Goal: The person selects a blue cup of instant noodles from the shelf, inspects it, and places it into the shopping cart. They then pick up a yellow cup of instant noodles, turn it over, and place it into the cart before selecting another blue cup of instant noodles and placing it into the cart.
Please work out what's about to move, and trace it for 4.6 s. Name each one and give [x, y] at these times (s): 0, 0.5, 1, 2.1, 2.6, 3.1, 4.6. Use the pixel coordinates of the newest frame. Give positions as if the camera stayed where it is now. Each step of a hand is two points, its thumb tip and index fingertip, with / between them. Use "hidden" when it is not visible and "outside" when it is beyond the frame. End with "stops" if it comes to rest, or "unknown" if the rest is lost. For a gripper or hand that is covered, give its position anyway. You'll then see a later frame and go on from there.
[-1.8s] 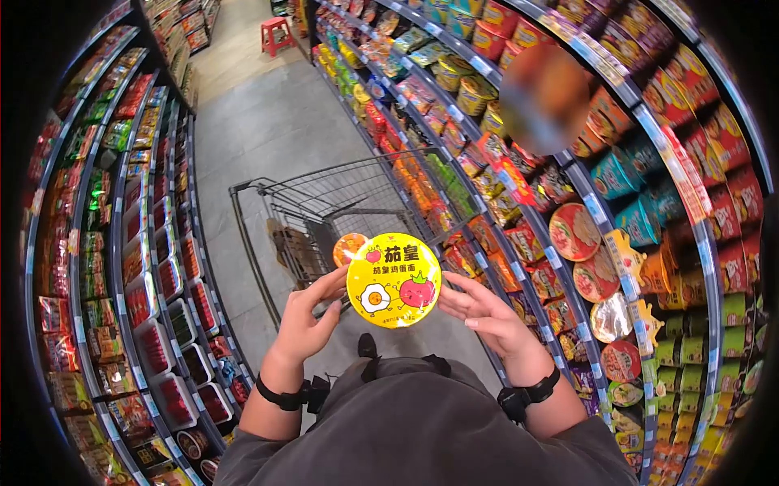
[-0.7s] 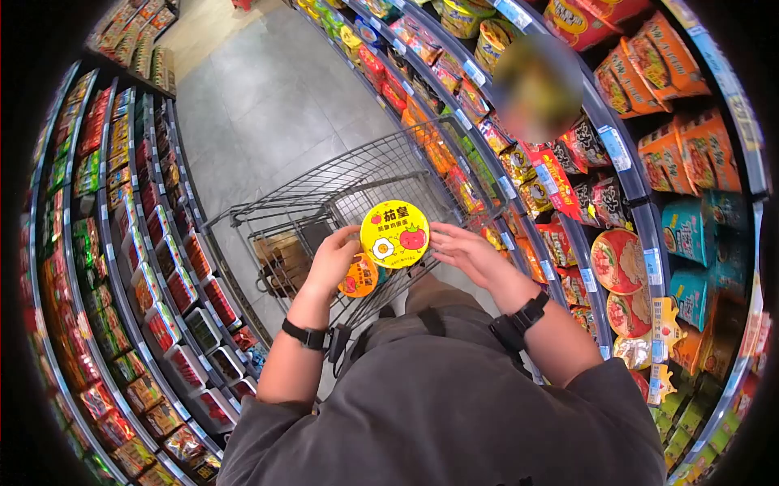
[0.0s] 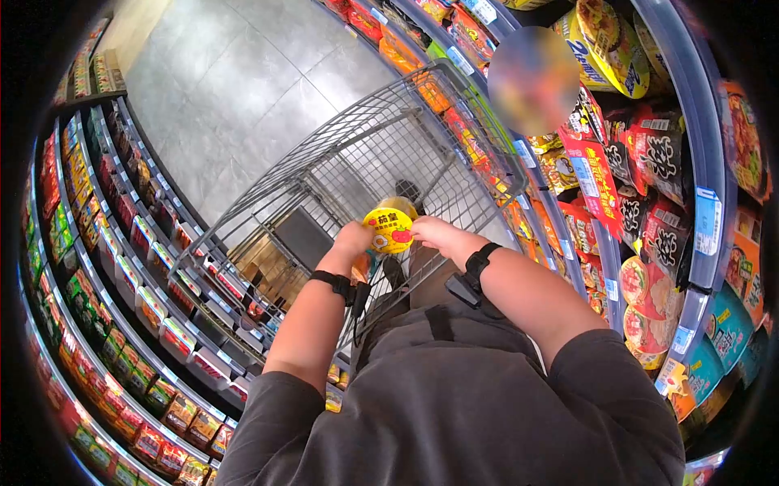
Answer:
left hand: [373, 228]/[364, 234] [375, 231]/[367, 238] [373, 233]/[367, 239] [289, 387]/[284, 372] [343, 407]/[342, 392] [481, 428]/[493, 415] [666, 423]/[686, 415]
right hand: [406, 230]/[404, 229] [407, 234]/[405, 233] [410, 230]/[408, 234] [478, 343]/[470, 331] [509, 382]/[504, 372] [553, 401]/[553, 394] [637, 441]/[643, 430]

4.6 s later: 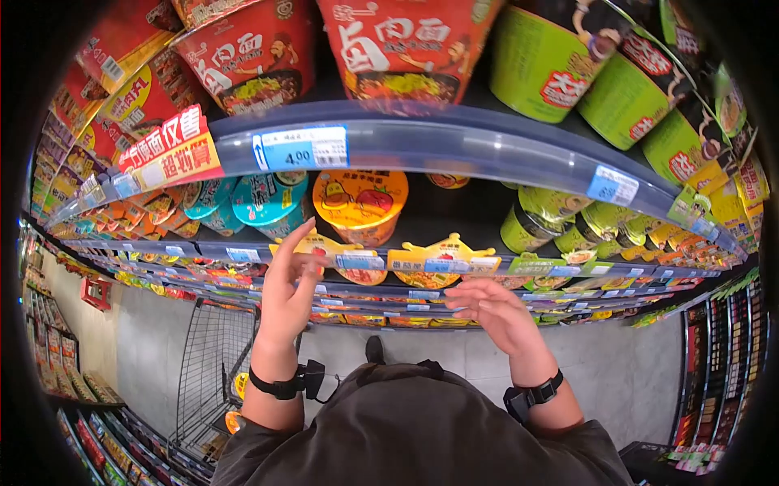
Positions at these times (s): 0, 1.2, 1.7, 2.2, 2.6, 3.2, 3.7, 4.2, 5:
orange tomato-beef noodle cup: [359, 203] [382, 213] [422, 285] [414, 385] [338, 426] [207, 462] [182, 466] [169, 421] [225, 391]
left hand: [311, 267]/[309, 226] [316, 269]/[325, 212] [361, 361]/[347, 296] [368, 434]/[354, 391] [305, 453]/[294, 424] [218, 484]/[205, 465] outside/[183, 472] [181, 451]/[167, 433] [223, 404]/[230, 402]
right hand: [482, 302]/[462, 285] [430, 281]/[433, 213] [485, 362]/[476, 293] [485, 426]/[464, 377] [416, 453]/[376, 415] [242, 485]/[210, 454] [200, 480]/[185, 452] [177, 415]/[178, 400] [217, 379]/[226, 380]

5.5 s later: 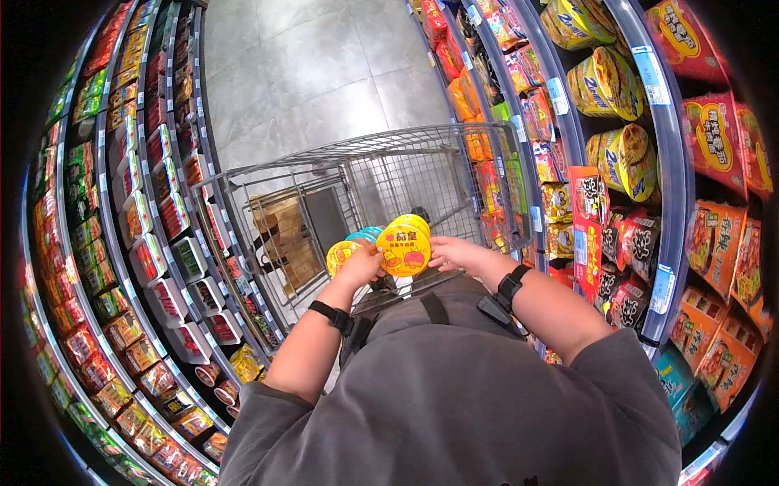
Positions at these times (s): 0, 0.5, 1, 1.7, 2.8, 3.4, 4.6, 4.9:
blue instant noodle cup: [689, 413] [689, 413] [689, 413] [689, 413] [689, 413] [689, 413] [644, 436] [644, 442]
left hand: [382, 254]/[382, 253] [353, 252]/[353, 240] [266, 311]/[265, 285] [283, 334]/[291, 321] [519, 432]/[531, 424] [548, 446]/[560, 440] [630, 428]/[662, 414] [628, 428]/[664, 422]
right hand: [428, 252]/[424, 244] [433, 254]/[431, 245] [429, 307]/[428, 291] [444, 390]/[444, 381] outside/[545, 485] [552, 485]/[561, 480] [615, 461]/[640, 438] [612, 465]/[641, 445]

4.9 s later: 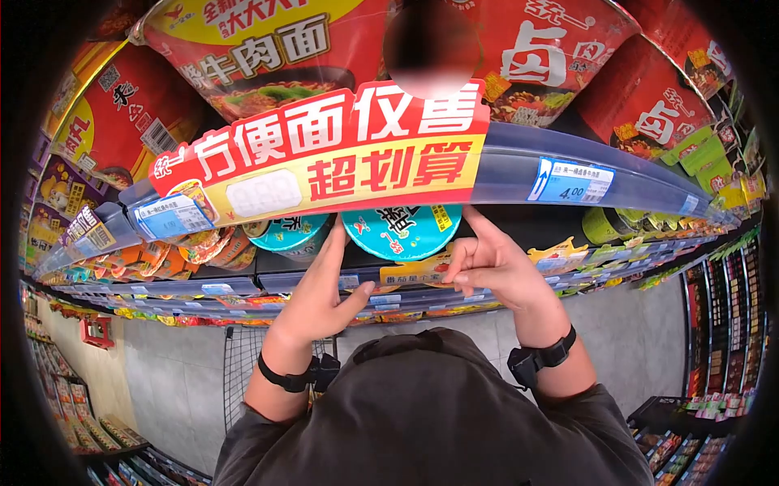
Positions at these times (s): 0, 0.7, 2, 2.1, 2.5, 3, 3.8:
blue instant noodle cup: [400, 227] [468, 276] outside outside outside outside [236, 472]
left hand: [360, 285]/[345, 210] [439, 366]/[426, 304] outside outside outside outside outside/[236, 482]
right hand: [460, 278]/[454, 200] [534, 333]/[515, 257] outside/[390, 477] outside outside outside [252, 466]/[239, 456]

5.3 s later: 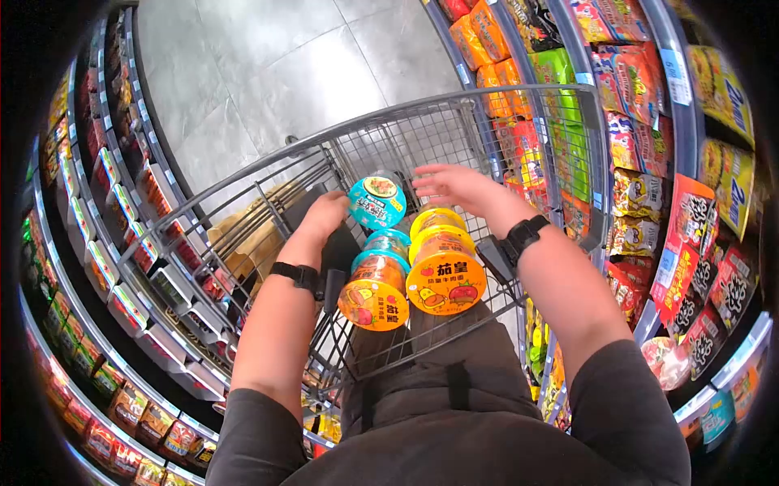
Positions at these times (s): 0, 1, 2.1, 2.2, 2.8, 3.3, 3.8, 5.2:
blue instant noodle cup: [377, 202] [359, 279] stops
blue instant noodle cup: [717, 417] [717, 417] [717, 417] [717, 417] [717, 417] [717, 417] [717, 417] [625, 481]
left hand: [345, 200]/[347, 196] [232, 455]/[227, 442] outside/[571, 474] [569, 479]/[583, 467] [606, 456]/[621, 444] [697, 442]/[711, 430] [712, 420]/[732, 399] outside/[626, 479]
right hand: [429, 184]/[416, 173] [521, 413]/[515, 396] [569, 448]/[575, 441] [573, 446]/[578, 440] [597, 444]/[602, 436] [652, 462]/[658, 454] [677, 458]/[691, 444] outside

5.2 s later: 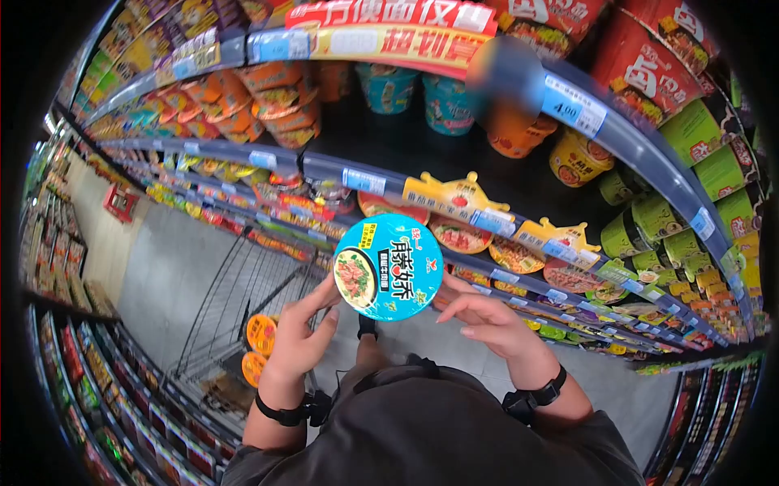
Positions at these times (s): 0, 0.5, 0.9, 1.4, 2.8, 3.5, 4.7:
blue instant noodle cup: [388, 266] [318, 375] [216, 433] [187, 456] [241, 339] stops
orange tomato-beef noodle cup: [254, 368] [254, 368] [254, 368] [254, 368] [254, 368] [254, 368] [230, 384]
left hand: [332, 314]/[336, 269] [294, 414]/[282, 380] [222, 463]/[204, 438] [202, 479]/[183, 458] [236, 349]/[242, 350] [239, 358]/[241, 356] [216, 397]/[215, 385]
right hand: [465, 333]/[444, 324] [407, 413]/[377, 397] [271, 455]/[250, 431] [212, 467]/[196, 438] [241, 327]/[245, 328] [236, 312]/[237, 314] [239, 381]/[241, 383]

